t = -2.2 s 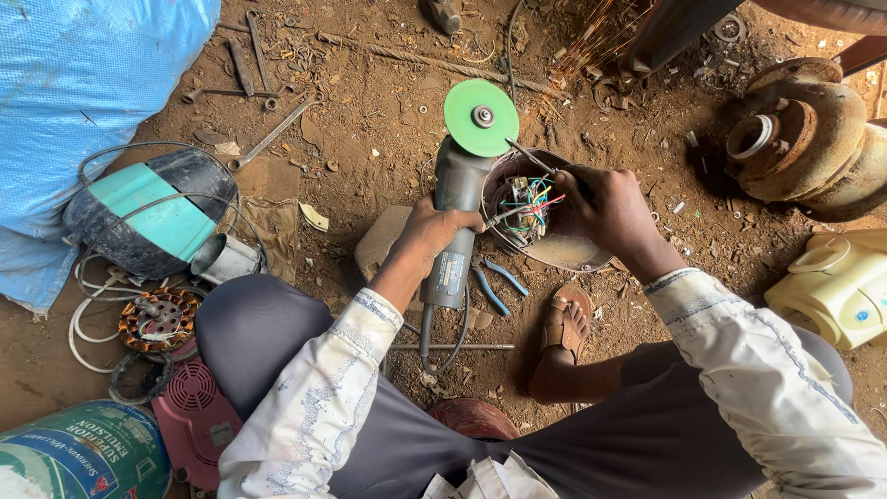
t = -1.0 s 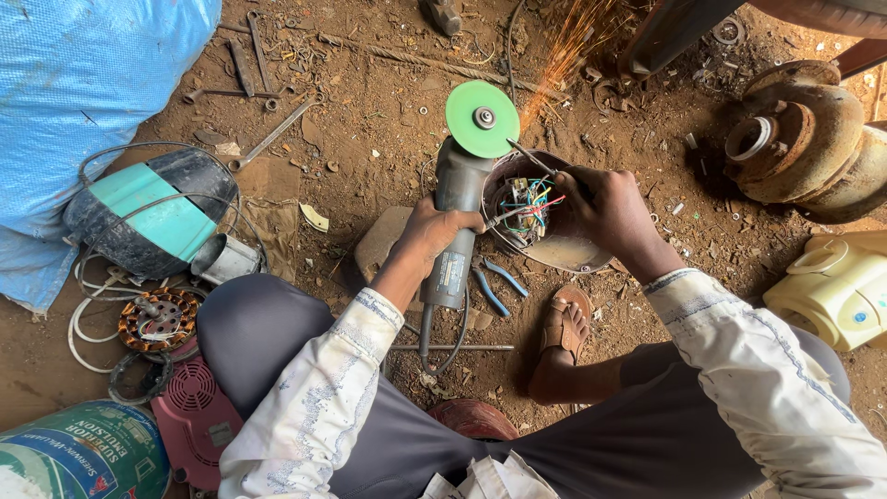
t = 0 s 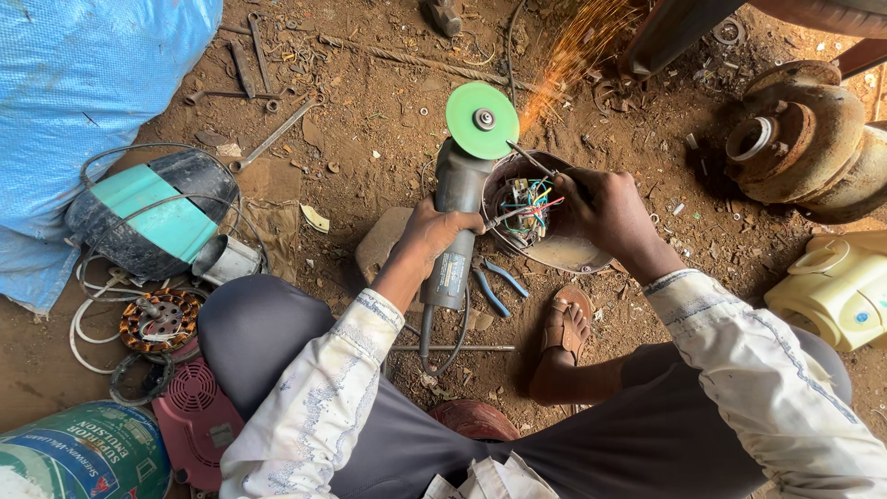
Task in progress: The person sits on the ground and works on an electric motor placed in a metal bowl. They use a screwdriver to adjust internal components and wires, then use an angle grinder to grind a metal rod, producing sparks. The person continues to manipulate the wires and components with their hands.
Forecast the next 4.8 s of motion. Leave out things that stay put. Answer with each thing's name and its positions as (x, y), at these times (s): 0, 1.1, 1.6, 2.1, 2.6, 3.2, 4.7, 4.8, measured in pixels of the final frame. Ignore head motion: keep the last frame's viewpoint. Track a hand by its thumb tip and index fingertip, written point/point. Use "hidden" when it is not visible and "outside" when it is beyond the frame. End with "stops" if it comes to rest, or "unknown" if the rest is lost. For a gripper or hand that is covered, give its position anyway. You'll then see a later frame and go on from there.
screwdriver with dark red handle: (557, 177) (639, 147) (638, 164) (629, 168) (585, 155) (558, 167) stops
right hand: (562, 182)/(561, 182) (677, 146)/(633, 169) (664, 174)/(605, 193) (651, 167)/(589, 207) (596, 160)/(583, 184) (557, 174)/(569, 190) stops

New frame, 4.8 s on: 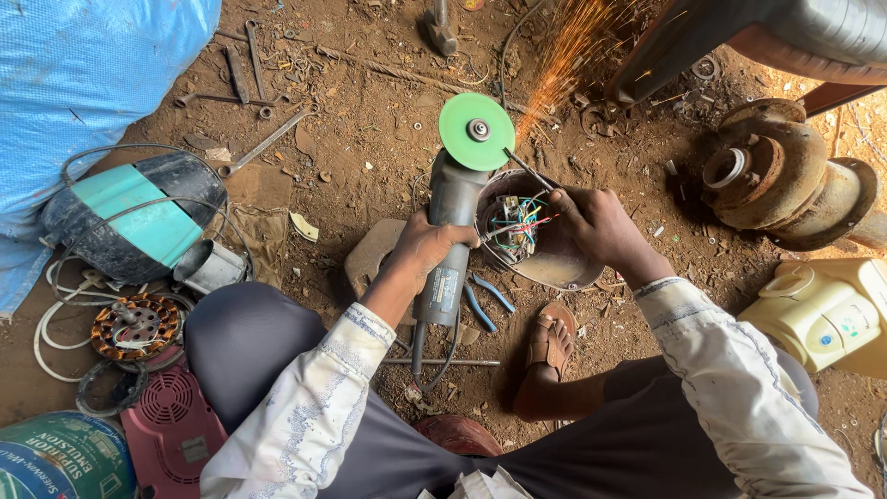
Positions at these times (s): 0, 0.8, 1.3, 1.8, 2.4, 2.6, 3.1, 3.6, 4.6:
screwdriver with dark red handle: (553, 191) (591, 176) (594, 191) (549, 188) (570, 178) (558, 178) stops
right hand: (555, 194)/(554, 208) (611, 175)/(598, 209) (599, 188)/(603, 222) (556, 189)/(557, 208) (567, 197)/(577, 189) (552, 199)/(559, 171) stops

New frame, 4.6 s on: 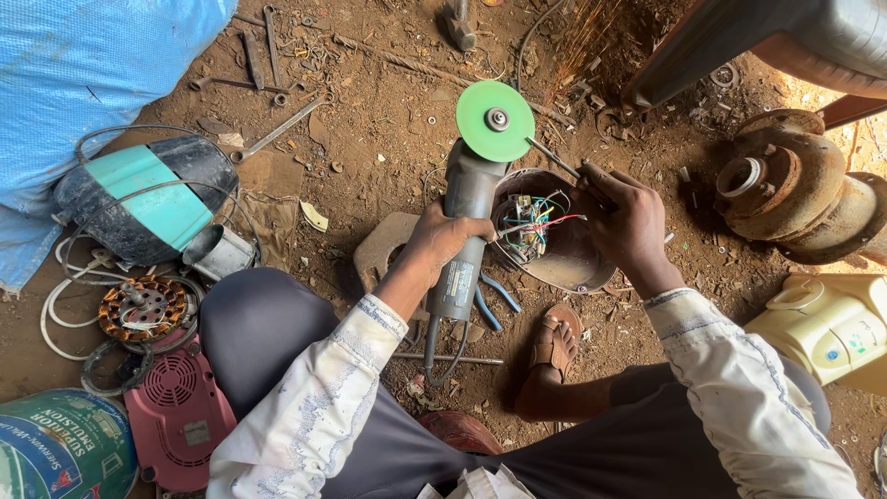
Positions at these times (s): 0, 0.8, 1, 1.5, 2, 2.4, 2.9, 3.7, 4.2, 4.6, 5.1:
screwdriver with dark red handle: (578, 176) (577, 174) (576, 174) (577, 175) (576, 175) (575, 175) (577, 176) (634, 167) (581, 176) stops
right hand: (574, 194)/(583, 166) (572, 191)/(582, 164) (572, 191)/(581, 163) (572, 192)/(581, 162) (572, 193)/(581, 163) (571, 193)/(580, 164) (571, 193)/(581, 167) (658, 170)/(609, 193) (581, 189)/(583, 177) stops

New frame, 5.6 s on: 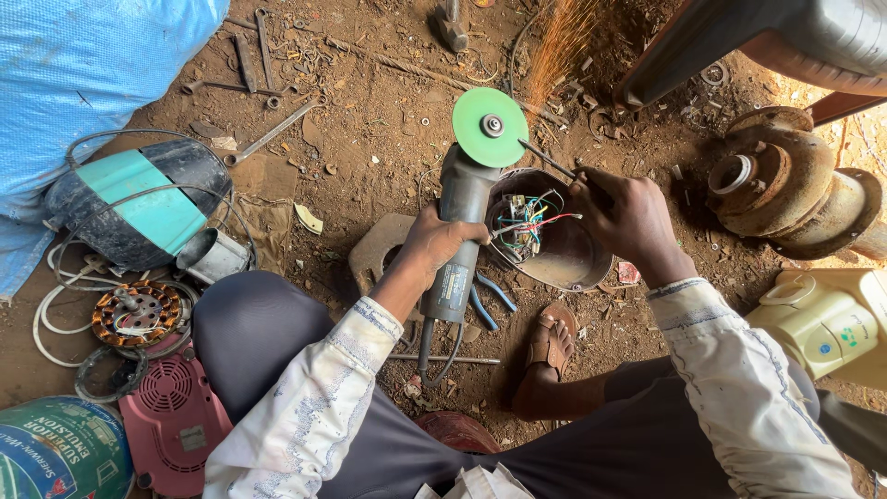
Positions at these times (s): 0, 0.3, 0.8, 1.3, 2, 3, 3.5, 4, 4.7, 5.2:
screwdriver with dark red handle: (574, 177) (574, 178) (573, 179) (573, 180) (581, 161) (563, 166) stops
right hand: (574, 190)/(581, 171) (575, 189)/(581, 172) (574, 191)/(581, 172) (573, 193)/(578, 177) (594, 173)/(585, 175) (563, 181)/(570, 161) stops

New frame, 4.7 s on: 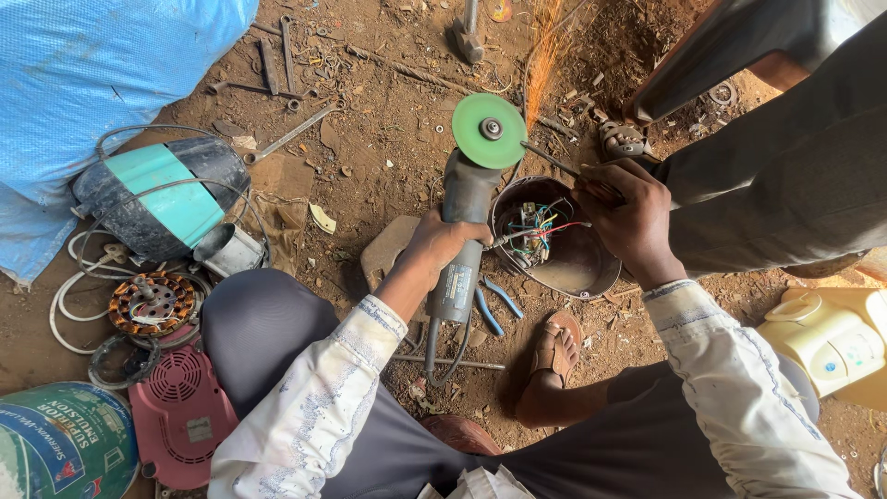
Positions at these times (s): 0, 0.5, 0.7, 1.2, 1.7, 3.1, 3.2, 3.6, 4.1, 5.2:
angle grinder with green disc: (466, 208) (463, 208) (459, 204) (448, 193) (440, 186) (419, 218) (413, 223) (406, 231) (411, 230) (425, 234)
screwdriver with dark red handle: (578, 175) (579, 176) (576, 190) (549, 213) (511, 294) (493, 267) (497, 268) (510, 273) (527, 279) (504, 212)
left hand: (486, 240)/(475, 228) (483, 238)/(468, 222) (482, 236)/(467, 222) (470, 220)/(461, 211) (467, 211)/(455, 201) (449, 246)/(433, 229) (445, 249)/(426, 231) (438, 253)/(423, 243) (444, 254)/(429, 243) (453, 264)/(435, 240)
right hand: (578, 192)/(587, 168) (578, 194)/(587, 168) (572, 201)/(576, 179) (539, 230)/(541, 228) (471, 302)/(491, 309) (480, 279)/(504, 266) (485, 273)/(506, 269) (498, 267)/(516, 260) (505, 271)/(527, 269) (507, 235)/(512, 203)

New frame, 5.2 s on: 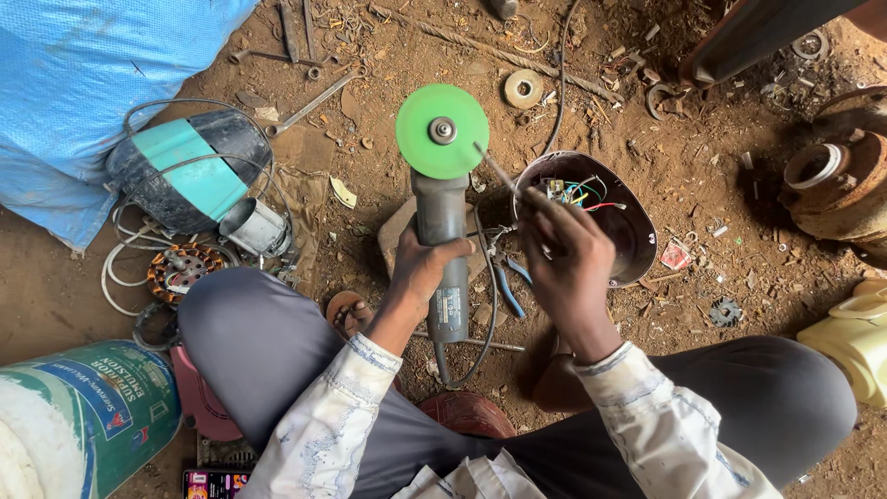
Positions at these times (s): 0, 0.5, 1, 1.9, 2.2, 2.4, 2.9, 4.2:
angle grinder with green disc: (442, 216) (443, 218) (443, 219) (447, 219) (449, 220) (449, 222) (416, 214) (424, 183)
screwdriver with dark red handle: (523, 198) (527, 195) (523, 200) (541, 195) (596, 185) (594, 192) (489, 268) (601, 158)
left hand: (469, 249)/(453, 222) (470, 250)/(453, 224) (470, 250)/(455, 222) (472, 253)/(458, 223) (476, 254)/(462, 226) (475, 255)/(461, 229) (450, 250)/(439, 215) (452, 206)/(445, 200)
right hand: (525, 223)/(532, 189) (528, 212)/(532, 181) (526, 218)/(528, 186) (539, 209)/(547, 180) (601, 191)/(580, 181) (576, 200)/(576, 210) (468, 295)/(482, 284) (575, 189)/(574, 175)

